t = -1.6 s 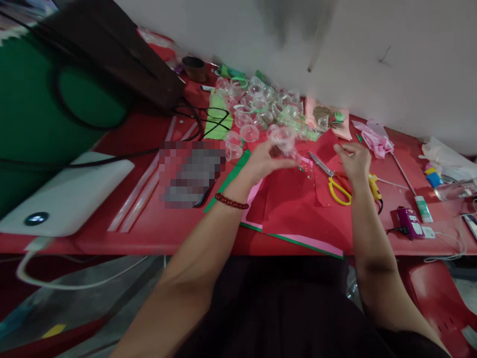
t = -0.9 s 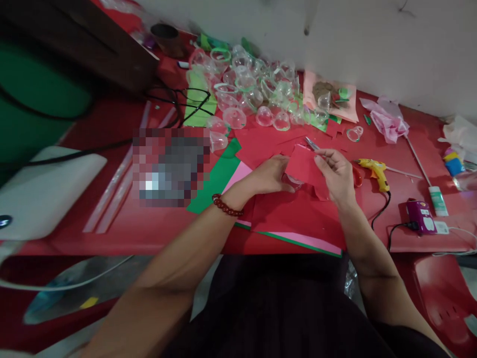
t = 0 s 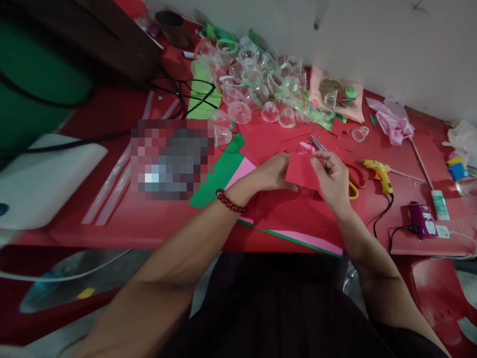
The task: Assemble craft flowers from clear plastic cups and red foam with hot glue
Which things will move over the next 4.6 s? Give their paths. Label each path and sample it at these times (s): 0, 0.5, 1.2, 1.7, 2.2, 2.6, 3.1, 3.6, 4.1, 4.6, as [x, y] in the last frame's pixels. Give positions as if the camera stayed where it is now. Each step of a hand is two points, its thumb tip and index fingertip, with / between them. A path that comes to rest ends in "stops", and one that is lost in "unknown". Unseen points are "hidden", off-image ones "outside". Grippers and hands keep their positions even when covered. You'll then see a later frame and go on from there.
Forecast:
clear plastic cup assembly: hidden hidden hidden hidden hidden hidden hidden [298, 171] [309, 166] [305, 173]
small red foam piece: [302, 171] [294, 174] [291, 176] [293, 174] hidden hidden hidden hidden hidden hidden
left hand: [300, 191]/[308, 171] [300, 190]/[301, 171] [297, 186]/[305, 166] [298, 179]/[292, 173] [293, 144]/[304, 133] [334, 175]/[334, 151] [332, 171]/[331, 148] [293, 172]/[283, 142] [310, 182]/[303, 151] [295, 162]/[296, 161]
right hand: [311, 157]/[309, 157] [280, 197]/[279, 164] [284, 193]/[285, 155] [291, 186]/[286, 156] [293, 181]/[286, 158] [291, 182]/[293, 163] [290, 182]/[289, 164] [312, 168]/[299, 153] [318, 162]/[312, 158] [315, 168]/[310, 172]

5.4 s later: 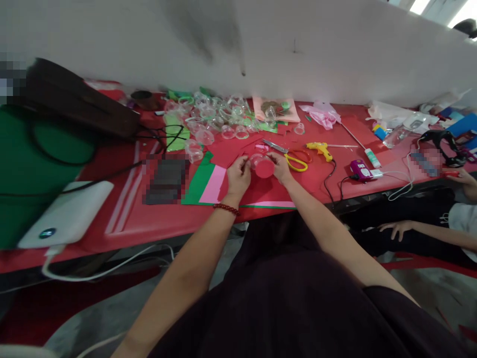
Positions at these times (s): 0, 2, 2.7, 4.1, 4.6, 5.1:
small red foam piece: [264, 168] [268, 158] [265, 163] [261, 157] [259, 159] [256, 164]
left hand: [249, 160]/[250, 160] [255, 156]/[251, 156] [252, 158]/[250, 159] [261, 168]/[252, 159] [261, 168]/[253, 158] [259, 165]/[251, 159]

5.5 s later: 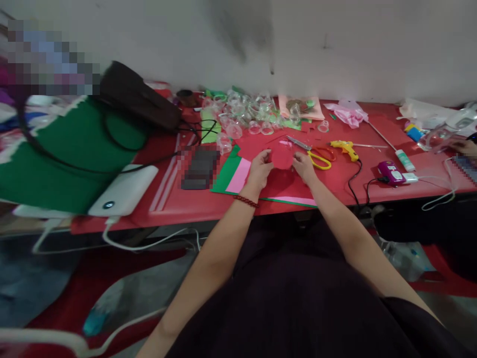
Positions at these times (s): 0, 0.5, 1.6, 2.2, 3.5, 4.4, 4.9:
small red foam piece: [282, 156] [285, 161] [281, 159] [279, 158] [270, 145] [275, 148] hidden
left hand: [283, 163]/[276, 153] [286, 162]/[282, 157] [279, 159]/[274, 137] [277, 160]/[274, 136] [275, 157]/[268, 146] [278, 157]/[272, 145] [281, 160]/[275, 139]
right hand: [285, 157]/[292, 163] [288, 153]/[293, 160] [288, 155]/[295, 163] [285, 157]/[292, 162] [285, 153]/[292, 160] [286, 154]/[292, 160] [297, 149]/[298, 155]

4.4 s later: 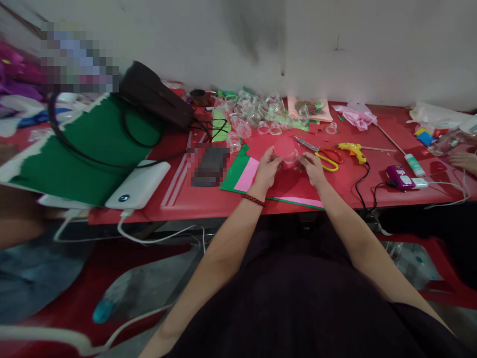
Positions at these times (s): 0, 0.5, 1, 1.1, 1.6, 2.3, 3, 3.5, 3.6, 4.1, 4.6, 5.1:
left hand: [286, 157]/[281, 145] [290, 160]/[285, 140] [291, 164]/[285, 152] [291, 164]/[285, 152] [285, 155]/[280, 146] [286, 163]/[291, 150] [286, 164]/[290, 150] [291, 164]/[290, 150] [292, 164]/[291, 150] [296, 167]/[294, 154] [293, 165]/[291, 153] [287, 162]/[290, 151]
right hand: [295, 154]/[300, 161] [306, 150]/[306, 156] [301, 152]/[300, 157] [304, 151]/[303, 157] [298, 155]/[302, 151] [292, 149]/[294, 159] [292, 149]/[296, 157] [297, 149]/[295, 154] [298, 149]/[294, 154] [306, 143]/[305, 145] [290, 150]/[293, 158] [293, 145]/[291, 153]

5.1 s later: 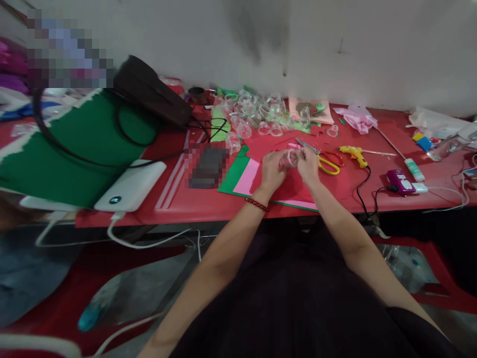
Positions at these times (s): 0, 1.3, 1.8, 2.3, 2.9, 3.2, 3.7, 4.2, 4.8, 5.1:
clear plastic cup assembly: [291, 158] [288, 160] [292, 161] [290, 161] [289, 161] [290, 161] [287, 159] [280, 156] [287, 161] [289, 162]
right hand: [294, 148]/[292, 155] [289, 152]/[287, 155] [292, 154]/[293, 157] [292, 155]/[288, 155] [293, 156]/[290, 158] [294, 157]/[292, 161] [295, 152]/[295, 156] [316, 146]/[318, 138] [292, 157]/[290, 161] [297, 162]/[296, 165]

